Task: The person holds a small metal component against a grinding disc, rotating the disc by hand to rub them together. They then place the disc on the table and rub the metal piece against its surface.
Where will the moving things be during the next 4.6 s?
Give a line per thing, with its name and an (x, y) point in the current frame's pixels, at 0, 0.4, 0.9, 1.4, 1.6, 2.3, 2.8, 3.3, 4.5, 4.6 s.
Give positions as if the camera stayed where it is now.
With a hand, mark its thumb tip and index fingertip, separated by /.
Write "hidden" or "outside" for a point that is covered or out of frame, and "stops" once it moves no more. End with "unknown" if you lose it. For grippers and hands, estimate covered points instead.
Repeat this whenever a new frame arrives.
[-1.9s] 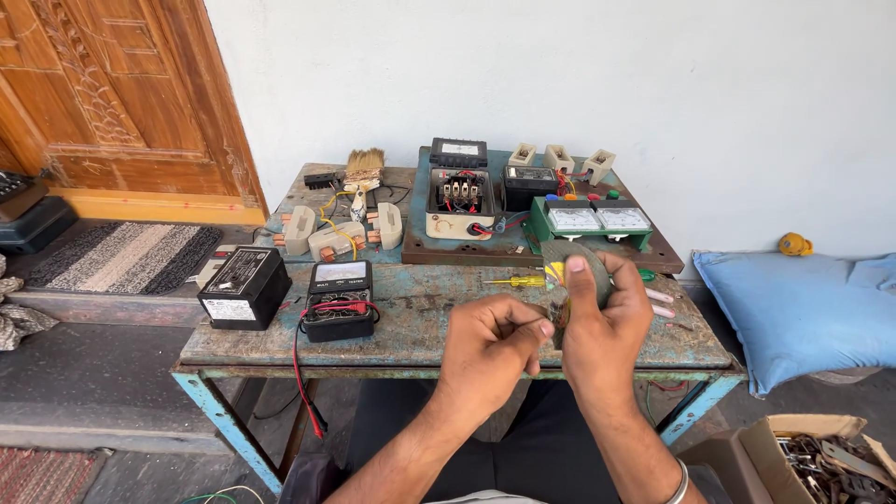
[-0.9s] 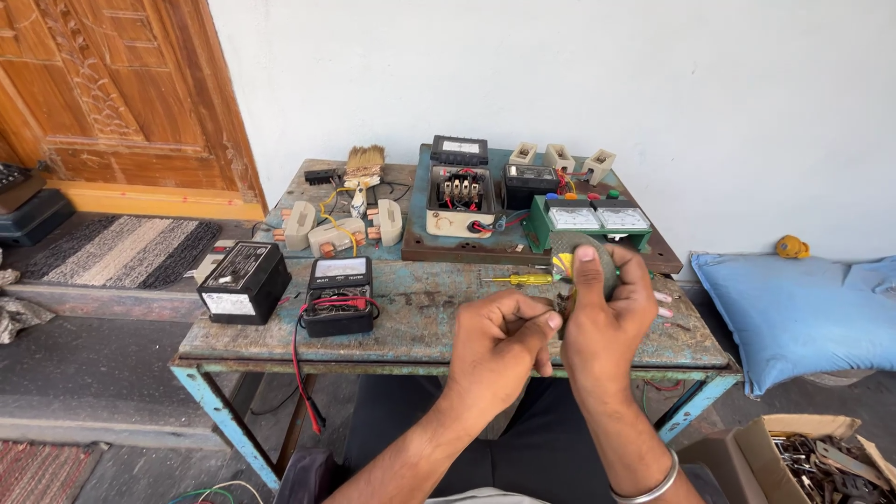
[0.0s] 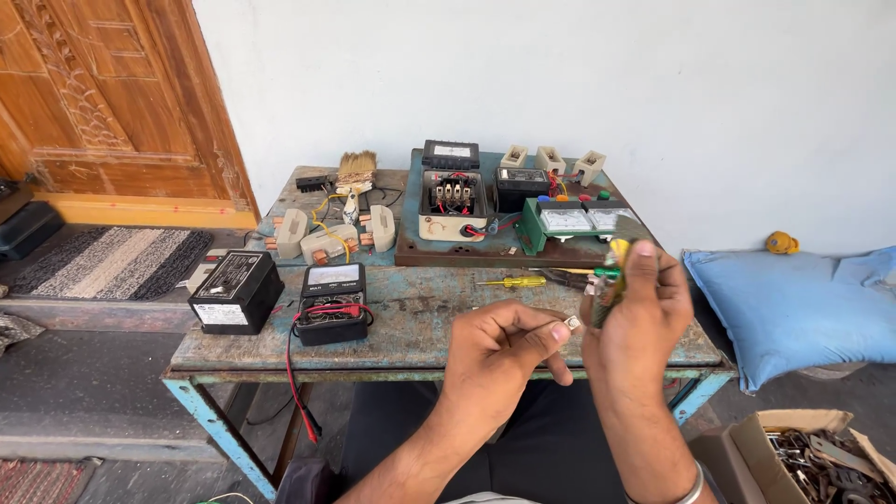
broken grinding disc with yellow label: (619, 266) (641, 340) (594, 395) (587, 393) (592, 378) (578, 299) (596, 284) (592, 266) (548, 306) (537, 309)
small silver metal contact piece: (571, 323) (567, 312) (570, 327) (555, 320) (553, 319) (558, 321) (567, 317) (572, 331) (492, 318) (490, 317)
left hand: (563, 329)/(568, 330) (558, 326)/(561, 322) (561, 334)/(564, 324) (539, 307)/(561, 313) (534, 304)/(555, 310) (548, 312)/(559, 309) (562, 329)/(566, 315) (567, 329)/(573, 314) (484, 320)/(491, 315) (482, 317)/(488, 311)
right hand: (648, 247)/(632, 259) (661, 279)/(627, 319) (581, 343)/(575, 352) (565, 340)/(550, 347) (584, 320)/(571, 338) (608, 276)/(616, 255) (631, 269)/(637, 247) (626, 249)/(627, 225) (552, 306)/(556, 291) (543, 317)/(543, 298)

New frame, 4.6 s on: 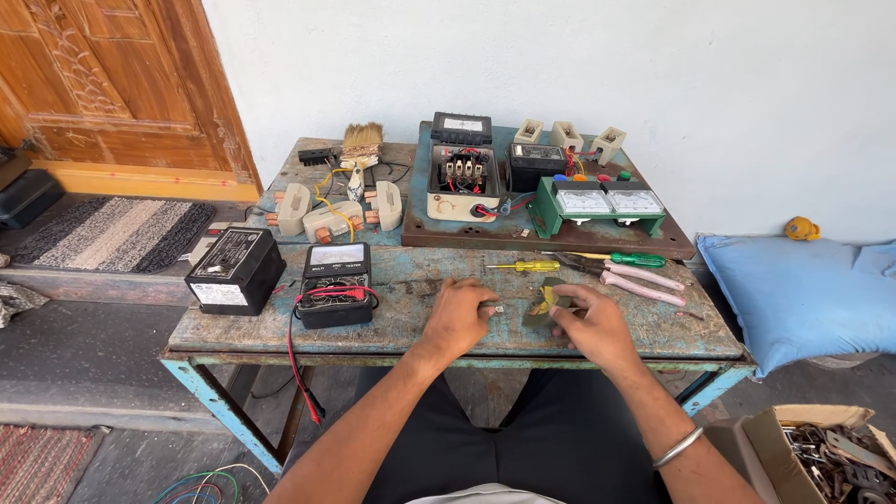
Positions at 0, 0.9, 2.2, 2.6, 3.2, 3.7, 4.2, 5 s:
broken grinding disc with yellow label: (546, 302) (518, 309) (535, 296) (524, 303) (515, 316) stops
right hand: (553, 311)/(553, 290) (538, 329)/(513, 310) (543, 306)/(542, 293) (547, 324)/(519, 303) (546, 341)/(514, 311) (550, 345)/(510, 310) stops

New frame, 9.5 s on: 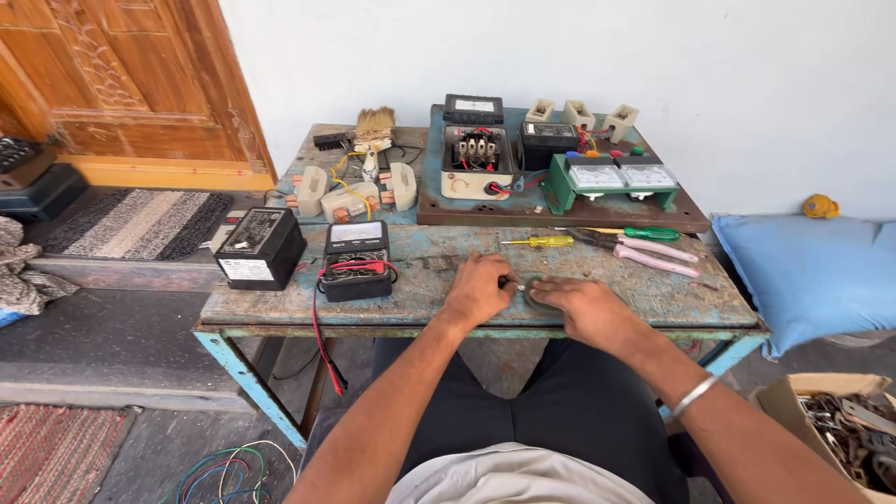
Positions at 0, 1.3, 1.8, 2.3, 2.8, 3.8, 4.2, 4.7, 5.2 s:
broken grinding disc with yellow label: (538, 295) (545, 293) (580, 253) (577, 256) (587, 265) (595, 263) (596, 264) (590, 269) (581, 282)
small silver metal contact piece: (519, 287) (520, 295) (529, 263) (549, 251) (555, 244) (562, 255) (560, 256) (560, 252) (557, 248)
left hand: (511, 287)/(511, 282) (511, 299)/(510, 290) (519, 269)/(524, 270) (539, 253)/(546, 240) (544, 254)/(549, 230) (545, 256)/(559, 254) stops
right hand: (572, 309)/(533, 291) (576, 311)/(547, 288) (586, 269)/(571, 259) (601, 261)/(592, 235) (597, 270)/(592, 253) (587, 265)/(612, 214) (592, 259)/(615, 213) (586, 266)/(606, 220) (574, 282)/(589, 233)

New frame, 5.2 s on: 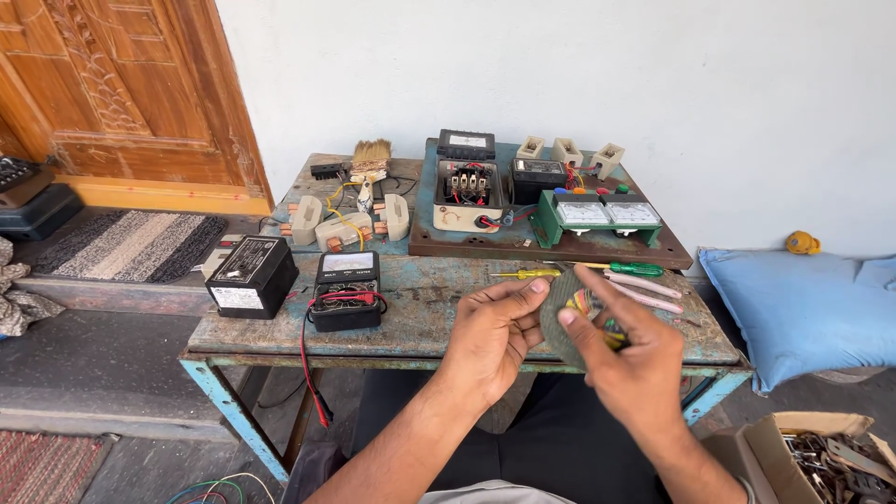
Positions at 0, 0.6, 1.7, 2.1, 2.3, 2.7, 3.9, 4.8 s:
broken grinding disc with yellow label: (571, 316) (581, 307) (577, 313) (578, 321) (590, 307) (566, 334) (565, 331) (585, 307)
right hand: (564, 316)/(579, 267) (577, 307)/(595, 261) (577, 313)/(596, 266) (576, 314)/(596, 271) (586, 309)/(611, 266) (584, 305)/(607, 259) (560, 329)/(572, 281) (584, 297)/(601, 256)

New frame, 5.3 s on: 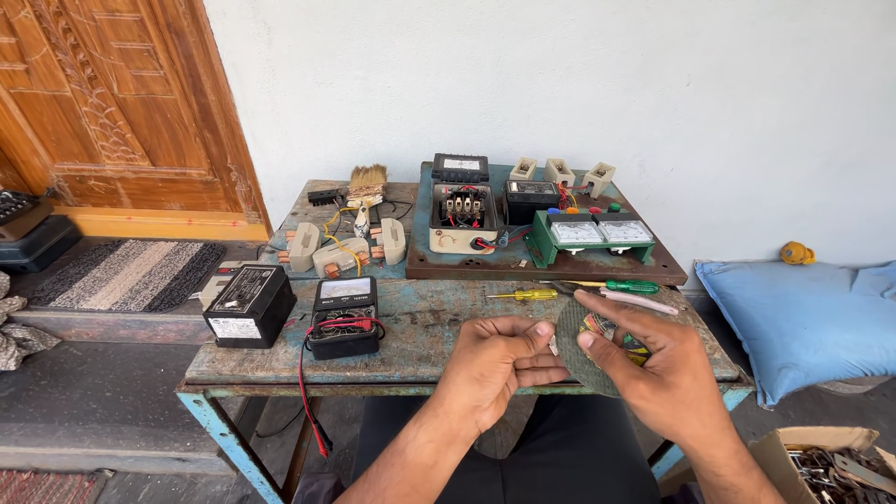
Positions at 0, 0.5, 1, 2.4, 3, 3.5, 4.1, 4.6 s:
broken grinding disc with yellow label: (591, 343) (568, 347) (566, 342) (579, 339) (574, 328) (566, 344) (558, 344) (554, 350)
small silver metal contact piece: (553, 343) (543, 313) (541, 303) (547, 312) (542, 305) (533, 316) (536, 304) (535, 304)
left hand: (542, 323)/(547, 336) (536, 311)/(549, 314) (530, 305)/(540, 306) (533, 309)/(546, 300) (534, 308)/(541, 302) (525, 307)/(533, 301) stops
right hand: (584, 342)/(582, 296) (564, 342)/(576, 293) (563, 336)/(580, 292) (577, 334)/(582, 287) (577, 321)/(587, 278) (566, 339)/(571, 294) (556, 338)/(564, 293) (554, 345)/(559, 302)

